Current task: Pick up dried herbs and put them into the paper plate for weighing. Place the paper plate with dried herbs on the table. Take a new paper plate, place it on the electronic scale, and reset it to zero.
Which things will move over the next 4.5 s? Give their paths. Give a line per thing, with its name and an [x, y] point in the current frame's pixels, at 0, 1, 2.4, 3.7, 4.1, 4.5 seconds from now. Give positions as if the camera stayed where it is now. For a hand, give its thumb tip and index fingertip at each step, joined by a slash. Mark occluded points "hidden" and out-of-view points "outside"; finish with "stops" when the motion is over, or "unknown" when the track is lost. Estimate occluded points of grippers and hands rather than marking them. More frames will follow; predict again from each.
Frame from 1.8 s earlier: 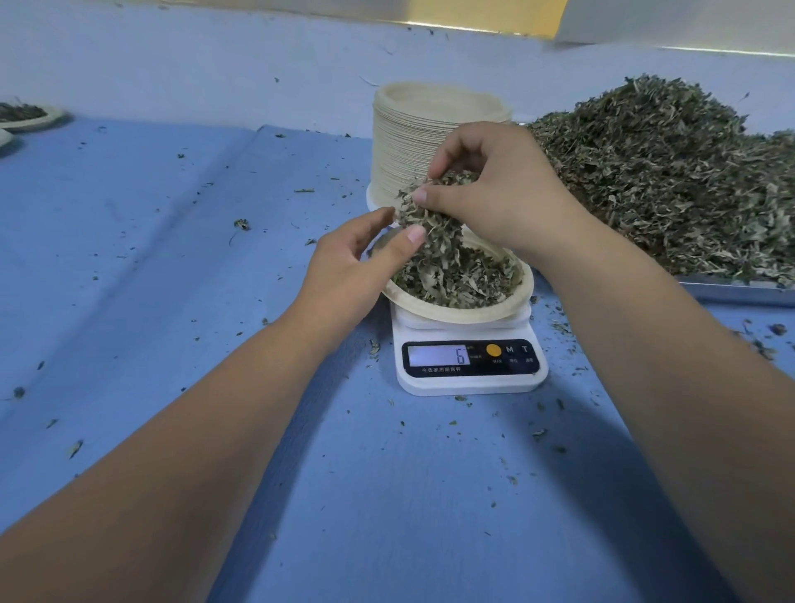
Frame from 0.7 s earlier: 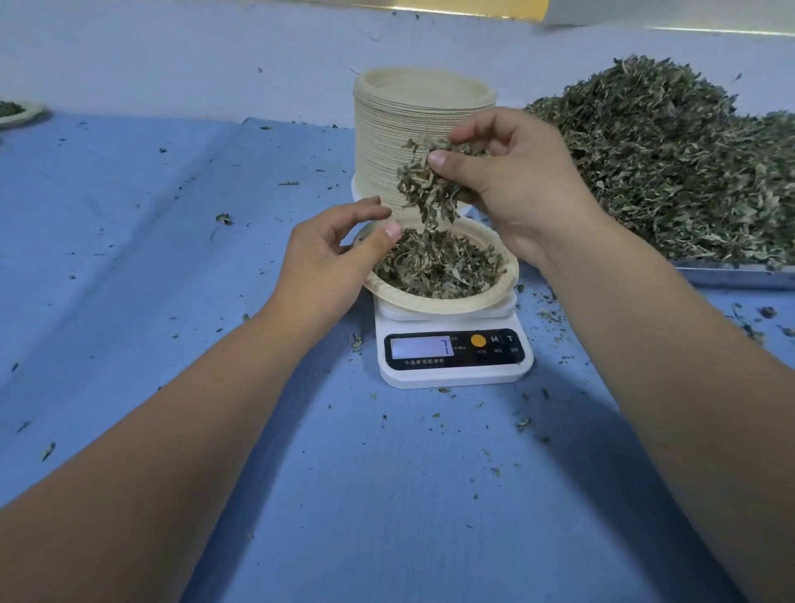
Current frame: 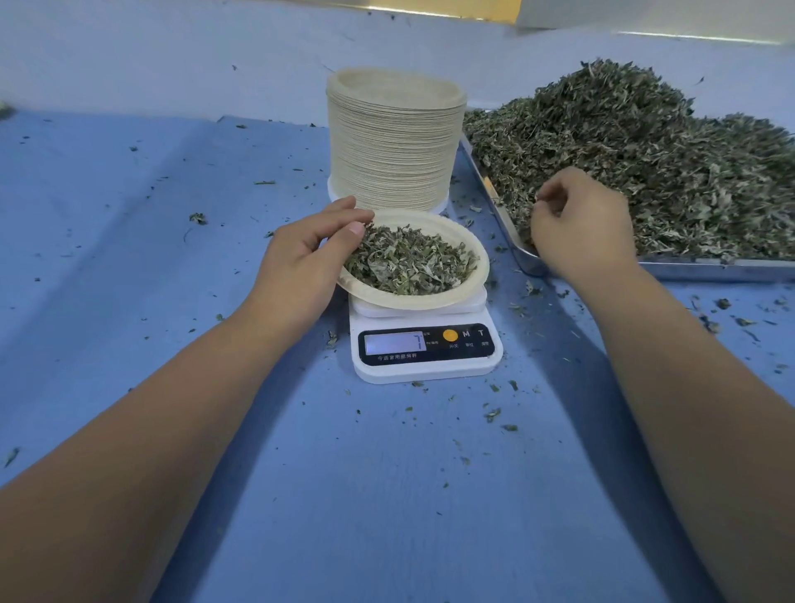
beige paper plate: [411, 259] [361, 244] outside outside hidden hidden
left hand: [357, 229]/[378, 213] [284, 218]/[296, 188] outside [73, 191]/[125, 186] [411, 152]/[417, 122] [390, 106]/[408, 98]
right hand: [545, 206]/[541, 199] [407, 256]/[420, 248] outside [107, 213]/[49, 150] [513, 215]/[523, 148] [506, 235]/[526, 171]

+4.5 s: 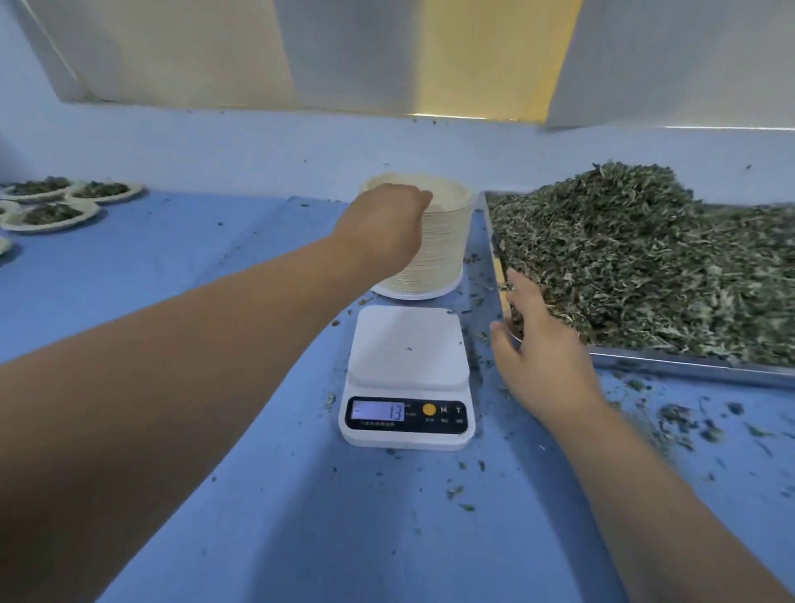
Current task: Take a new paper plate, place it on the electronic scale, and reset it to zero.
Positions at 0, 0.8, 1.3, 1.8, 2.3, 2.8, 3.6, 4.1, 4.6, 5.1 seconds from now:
beige paper plate: [425, 191] [420, 193] [422, 192] [419, 191] [404, 316] [413, 336] [407, 339] stops
left hand: [398, 212]/[418, 202] [386, 203]/[406, 209] [396, 215]/[449, 188] [345, 193]/[365, 189] [349, 311]/[354, 286] [344, 321]/[349, 300] [321, 315]/[343, 303] [320, 305]/[345, 305] stops
right hand: [494, 321]/[513, 267] [484, 333]/[492, 279] [485, 336]/[493, 280] [484, 333]/[494, 278] [463, 328]/[461, 286] [489, 337]/[480, 297] [518, 339]/[492, 298] [505, 310]/[497, 300] [489, 302]/[524, 331] [483, 280]/[514, 291]

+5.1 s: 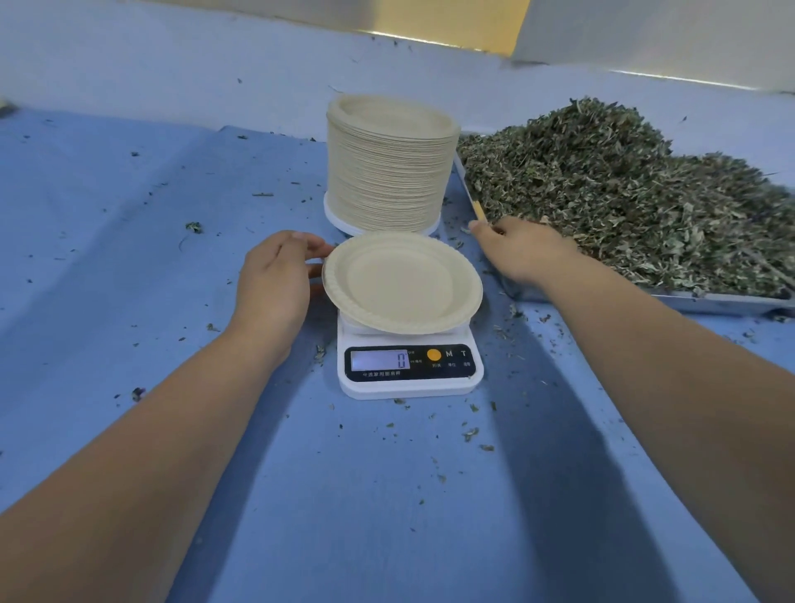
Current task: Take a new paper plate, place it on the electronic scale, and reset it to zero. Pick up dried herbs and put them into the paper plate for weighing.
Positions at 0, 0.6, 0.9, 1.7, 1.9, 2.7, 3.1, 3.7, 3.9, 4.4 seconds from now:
handful of dried herbs: hidden hidden hidden [533, 186] [478, 162] [387, 275] [406, 281] stops
left hand: [297, 244]/[325, 247] [298, 246]/[329, 249] [297, 246]/[325, 247] [299, 245]/[331, 246] [302, 247]/[337, 248] [347, 245]/[372, 226] [360, 251]/[384, 239] [359, 256]/[380, 234] [372, 263]/[399, 239] [341, 255]/[371, 236]
right hand: [471, 219]/[495, 233] [476, 244]/[507, 252] [467, 251]/[504, 272] [522, 165]/[533, 211] [469, 132]/[479, 182] [409, 274]/[399, 268] [447, 255]/[435, 250] [454, 257]/[442, 253] [439, 269]/[424, 263] [432, 260]/[425, 235]

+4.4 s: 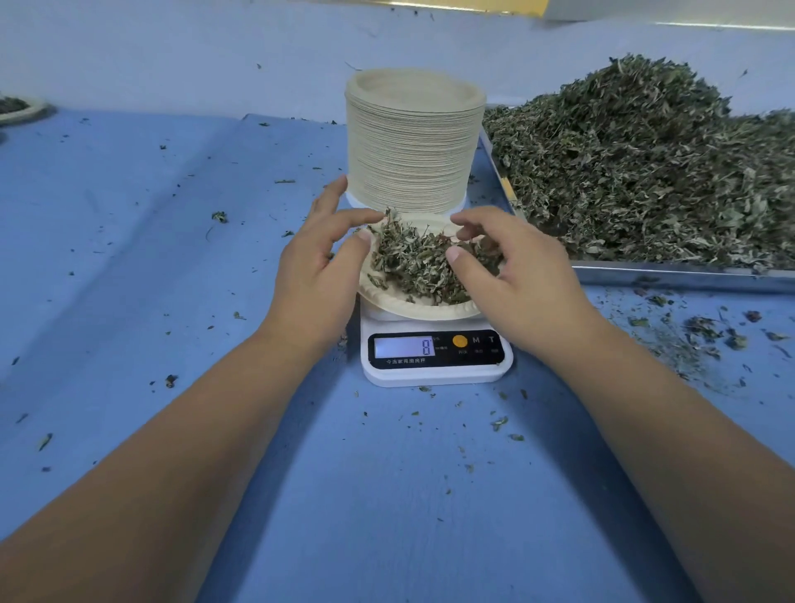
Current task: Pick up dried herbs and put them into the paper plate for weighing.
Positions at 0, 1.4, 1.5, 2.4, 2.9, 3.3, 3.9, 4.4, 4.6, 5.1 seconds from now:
left hand: [361, 240]/[392, 219] [390, 232]/[398, 202] [389, 232]/[398, 202] [358, 213]/[376, 197] [341, 210]/[366, 212] [330, 206]/[358, 209] [344, 209]/[361, 192] [347, 212]/[367, 211] [340, 211]/[356, 202] [342, 206]/[355, 197]
right hand: [456, 242]/[449, 216] [562, 169]/[552, 173] [565, 209]/[547, 204] [547, 226]/[555, 229] [514, 225]/[546, 259] [526, 192]/[556, 231] [546, 193]/[547, 194] [498, 257]/[507, 239] [531, 253]/[544, 254] [544, 235]/[543, 252]

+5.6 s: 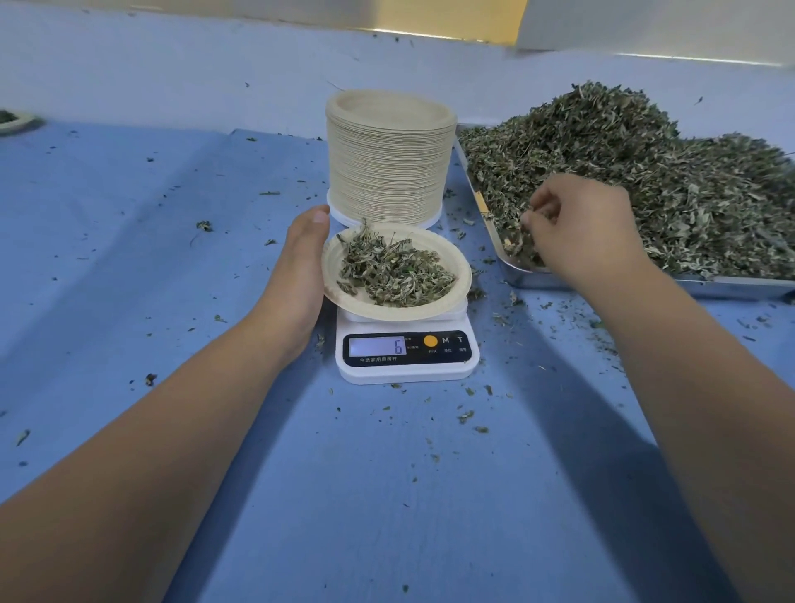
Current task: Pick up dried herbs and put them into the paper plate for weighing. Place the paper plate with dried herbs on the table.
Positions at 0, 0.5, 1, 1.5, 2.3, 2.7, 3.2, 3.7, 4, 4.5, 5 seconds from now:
beige paper plate: [396, 271] [396, 271] [396, 271] [396, 271] [396, 271] [396, 271] [396, 271] [376, 268] [166, 257] outside outside
handful of dried herbs: [393, 269] [393, 269] [393, 269] [393, 269] [393, 269] [393, 269] [393, 269] [372, 266] [156, 254] outside outside
left hand: [320, 214]/[336, 205] [318, 215]/[333, 206] [318, 217]/[338, 207] [319, 219]/[335, 209] [317, 219]/[331, 209] [314, 219]/[328, 211] [323, 217]/[333, 211] [319, 232]/[333, 223] [73, 246]/[92, 211] outside outside
right hand: [526, 211]/[533, 207] [412, 216]/[410, 226] [445, 225]/[460, 268] [496, 304]/[485, 294] [480, 297]/[460, 296] [509, 285]/[489, 284] [524, 243]/[506, 237] [442, 255]/[434, 277] [204, 276]/[232, 278] outside outside

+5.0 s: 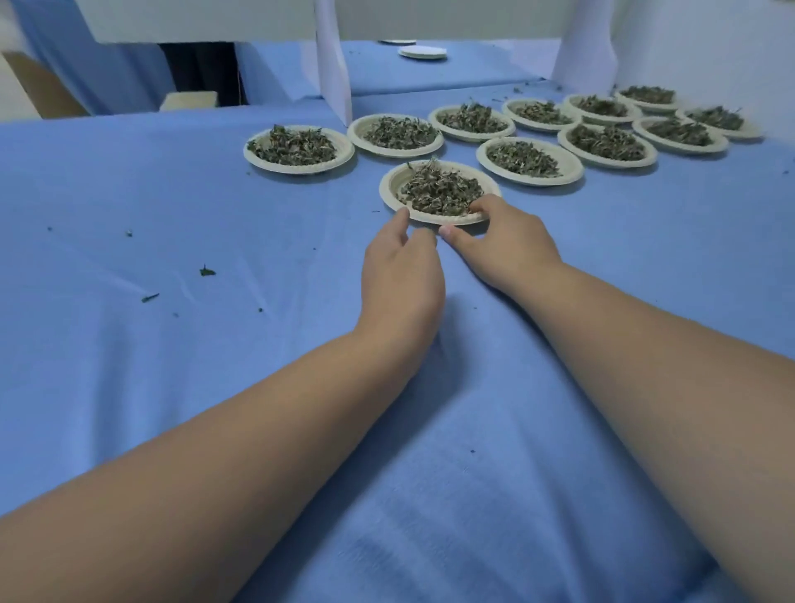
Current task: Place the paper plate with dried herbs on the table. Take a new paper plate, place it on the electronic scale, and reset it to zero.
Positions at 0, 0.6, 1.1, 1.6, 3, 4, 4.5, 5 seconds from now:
left hand: [421, 241]/[429, 210] [444, 241]/[440, 209] [671, 239]/[654, 189] unknown
right hand: [443, 224]/[471, 210] [459, 217]/[490, 169] [693, 274]/[678, 233] unknown

